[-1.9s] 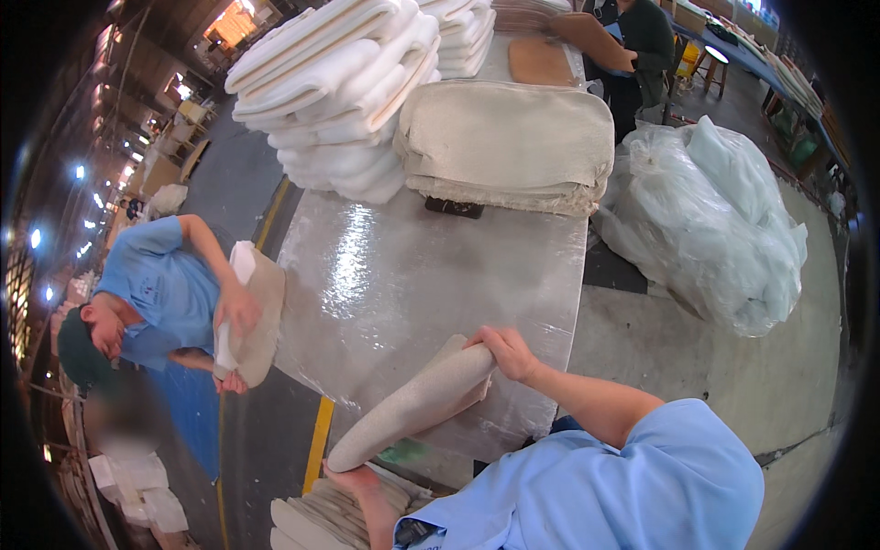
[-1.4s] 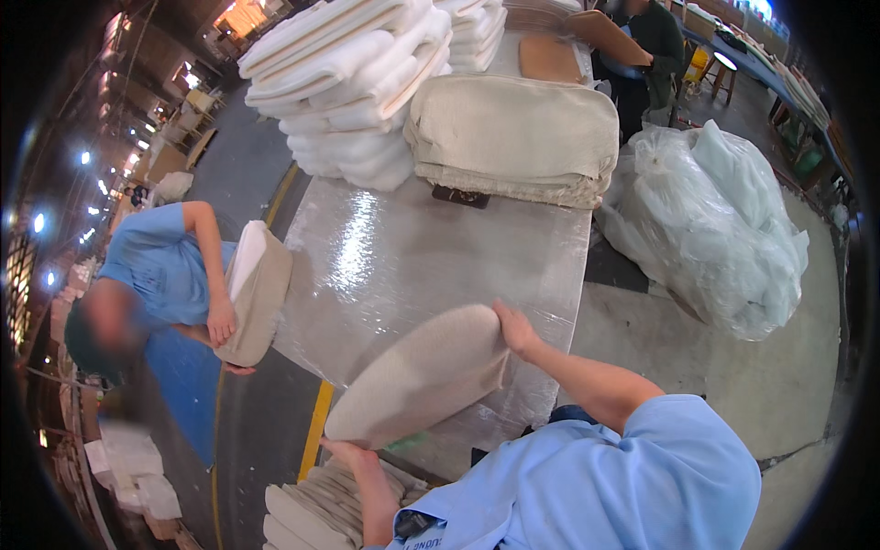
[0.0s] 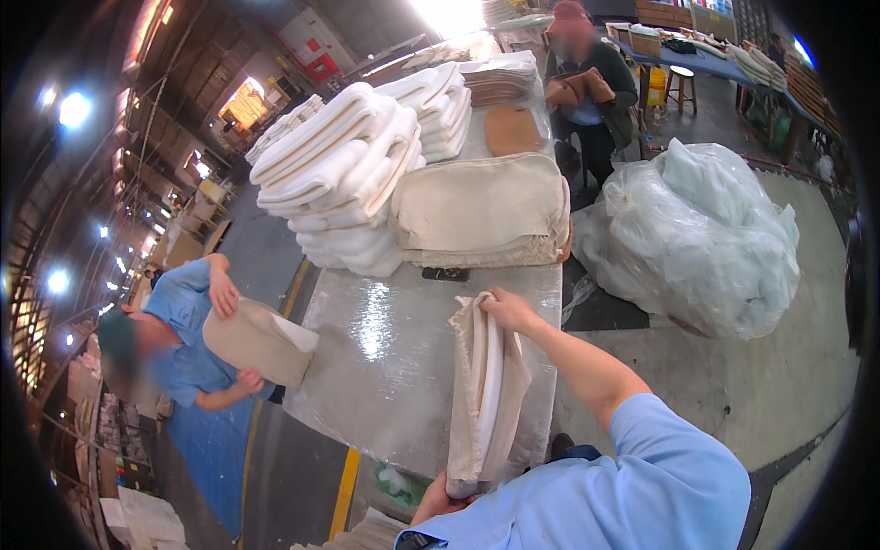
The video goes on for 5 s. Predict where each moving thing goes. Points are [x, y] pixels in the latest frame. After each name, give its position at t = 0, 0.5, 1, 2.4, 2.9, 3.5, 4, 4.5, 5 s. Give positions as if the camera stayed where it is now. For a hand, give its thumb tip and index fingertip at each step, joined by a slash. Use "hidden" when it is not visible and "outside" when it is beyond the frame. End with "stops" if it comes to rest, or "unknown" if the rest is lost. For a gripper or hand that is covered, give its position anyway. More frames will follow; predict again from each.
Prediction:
beige fabric-covered padded panel: [487, 392] [487, 391] [493, 384] [486, 376] [485, 373] [481, 370] [478, 381] [489, 381] [498, 378]
left hand: [454, 466]/[473, 465] [455, 456]/[476, 461] [500, 381]/[480, 352] [464, 301]/[470, 301] [468, 306]/[464, 303] [507, 237]/[534, 264] [516, 267]/[535, 281] [470, 387]/[485, 390] [463, 347]/[485, 334]
right hand: [482, 303]/[486, 294] [473, 295]/[475, 287] [479, 294]/[479, 276] [482, 296]/[478, 301] [473, 301]/[464, 289] [468, 316]/[466, 310] [468, 324]/[466, 319] [481, 304]/[479, 302] [518, 289]/[515, 286]

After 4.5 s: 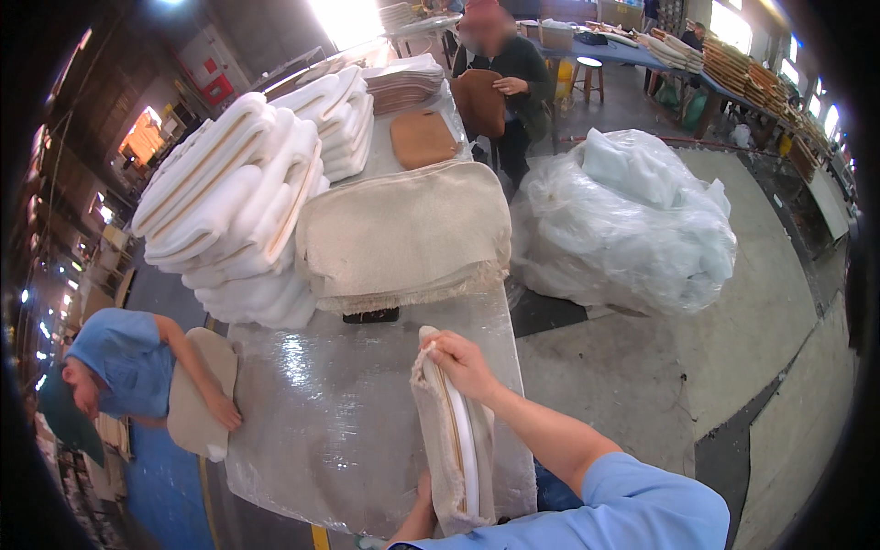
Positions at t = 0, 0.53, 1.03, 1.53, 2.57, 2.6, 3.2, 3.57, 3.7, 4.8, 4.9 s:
left hand: [432, 440]/[446, 435] [420, 409]/[439, 383] [386, 316]/[414, 306] [409, 302]/[431, 306] [389, 344]/[402, 343] [391, 341]/[405, 341] [404, 349]/[401, 349] [391, 327]/[394, 324] [388, 281]/[403, 279] [449, 296]/[470, 304] [447, 300]/[470, 308]
right hand: [429, 352]/[425, 350] [468, 323]/[461, 318] [427, 295]/[427, 317] [416, 299]/[405, 304] [412, 347]/[406, 336] [414, 343]/[408, 333] [416, 347]/[409, 338] [415, 355]/[405, 346] [412, 356]/[405, 348] [404, 353]/[400, 349] [404, 358]/[400, 353]

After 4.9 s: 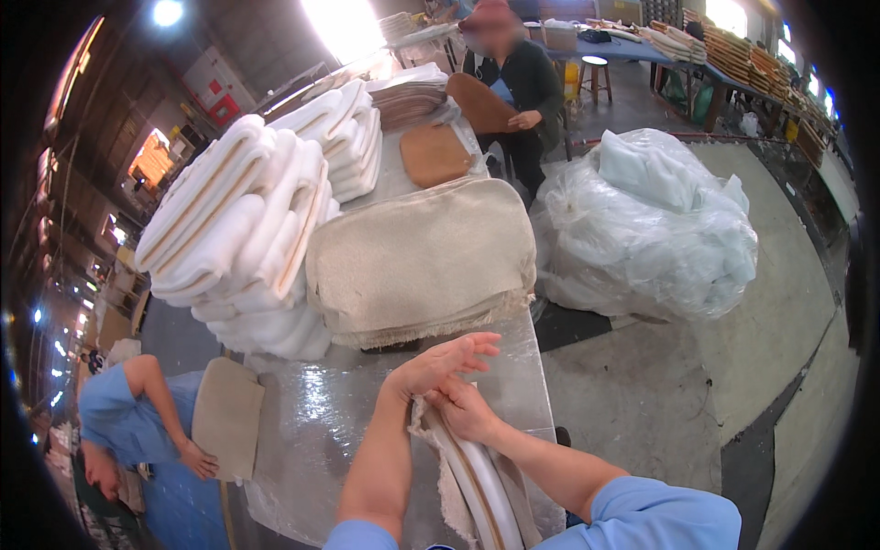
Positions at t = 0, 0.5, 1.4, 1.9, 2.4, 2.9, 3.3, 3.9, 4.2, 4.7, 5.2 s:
beige fabric-covered padded panel: [476, 484] [485, 460] [484, 452] [472, 464] [500, 458] [529, 451] [447, 486] [500, 526] [499, 529] [507, 520] [504, 513]
left hand: [473, 337]/[497, 340] [392, 330]/[414, 322] [439, 351]/[437, 334] [409, 361]/[439, 350] [438, 403]/[454, 383] [452, 512]/[474, 505] [326, 526]/[346, 513] outside [449, 524]/[437, 512] [472, 490]/[465, 492] [465, 484]/[461, 485]
right hand: [428, 395]/[423, 389] [448, 388]/[445, 390] [458, 313]/[445, 328] [415, 352]/[404, 332] [449, 344]/[432, 344] [568, 351]/[546, 335] [547, 395]/[528, 411] [568, 457]/[554, 460] [537, 455]/[544, 452] [515, 454]/[523, 451] [502, 443]/[507, 439]

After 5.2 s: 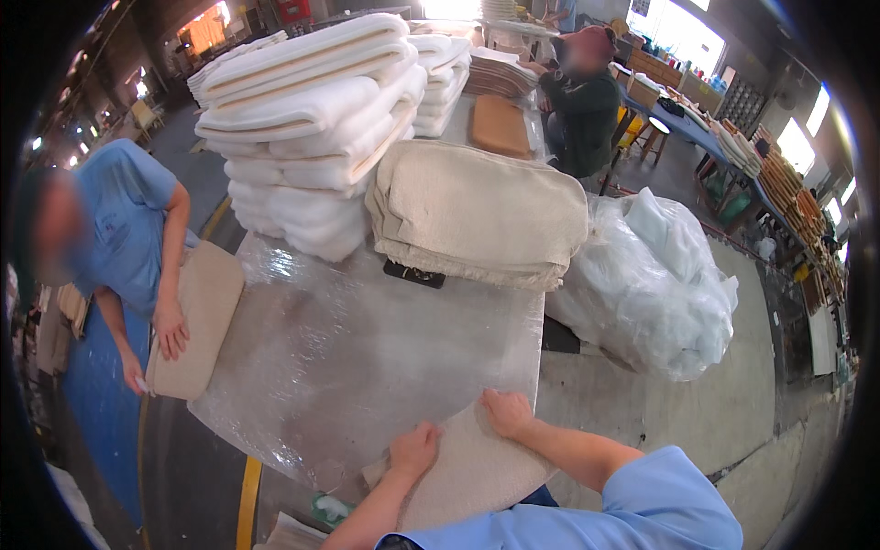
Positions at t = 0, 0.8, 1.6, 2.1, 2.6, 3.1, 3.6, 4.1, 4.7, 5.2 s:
beige fabric-covered padded panel: [465, 470] [462, 474] [453, 433] [448, 425] [478, 406] [498, 414] [504, 447] [498, 450] [504, 473] [509, 475]
left hand: [438, 431]/[430, 432] [331, 492]/[355, 491] [309, 431]/[337, 438] [307, 413]/[330, 426] [390, 406]/[390, 400] [497, 402]/[493, 406] [505, 434]/[498, 428] [499, 419]/[480, 412] [500, 423]/[484, 425] [524, 416]/[509, 419]
right hand: [484, 402]/[488, 400] [549, 408]/[529, 413] [566, 365]/[534, 375] [518, 415]/[509, 406] [525, 422]/[537, 394] [548, 434]/[552, 414] [517, 452]/[516, 444] [532, 441]/[520, 435] [508, 450]/[496, 446] [519, 452]/[507, 449]

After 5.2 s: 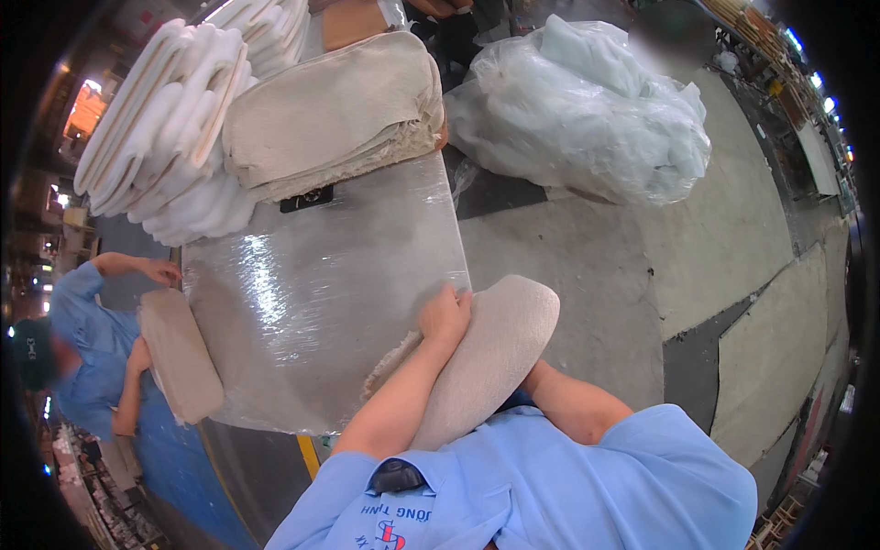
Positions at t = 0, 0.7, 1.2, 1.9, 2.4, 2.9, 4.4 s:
beige fabric-covered padded panel: [481, 360] [480, 354] [496, 359] [474, 332] [478, 338] [471, 346] [456, 378]
left hand: [468, 292]/[455, 300] [468, 282]/[456, 295] [477, 291]/[466, 299] [423, 318]/[417, 326] [424, 320]/[417, 327] [415, 368]/[404, 372] [386, 409]/[382, 409]
right hand: [485, 332]/[476, 331] [460, 302]/[454, 303] [460, 317]/[455, 317] [483, 309]/[476, 309] [486, 326]/[480, 325] [498, 283]/[496, 276] [432, 325]/[434, 318]

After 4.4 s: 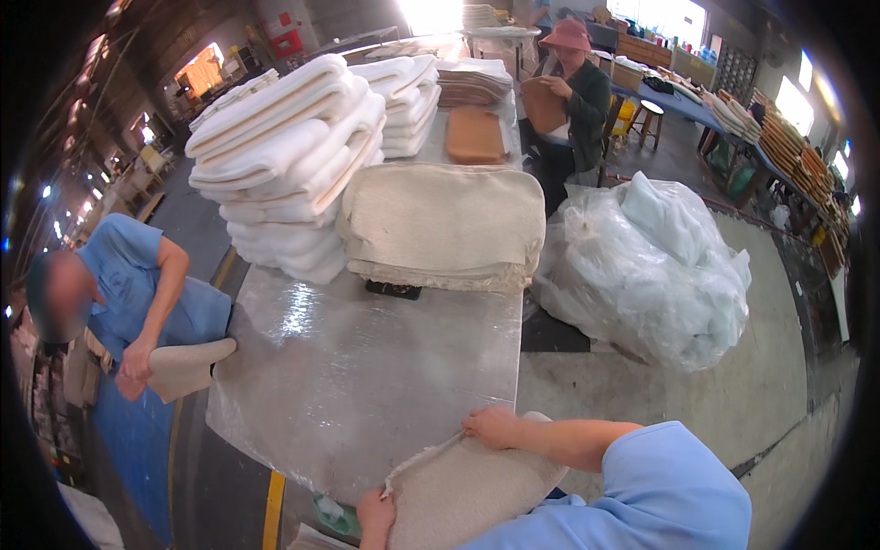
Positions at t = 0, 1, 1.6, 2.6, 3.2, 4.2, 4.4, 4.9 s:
beige fabric-covered padded panel: [470, 487] [477, 486] [425, 450] [432, 488] [442, 492] [396, 445] [405, 463] [474, 498]
left hand: [394, 492]/[388, 491] [413, 504]/[400, 509] [339, 461]/[339, 462] [330, 518]/[329, 510] [322, 505]/[345, 495] [403, 474]/[377, 451] [383, 512]/[359, 473] outside/[444, 511]
right hand: [468, 435]/[471, 430] [505, 439]/[535, 425] [482, 381]/[493, 360] [505, 428]/[506, 426] [520, 430]/[516, 441] [489, 483]/[485, 465] [541, 418]/[525, 416] [534, 426]/[524, 433]

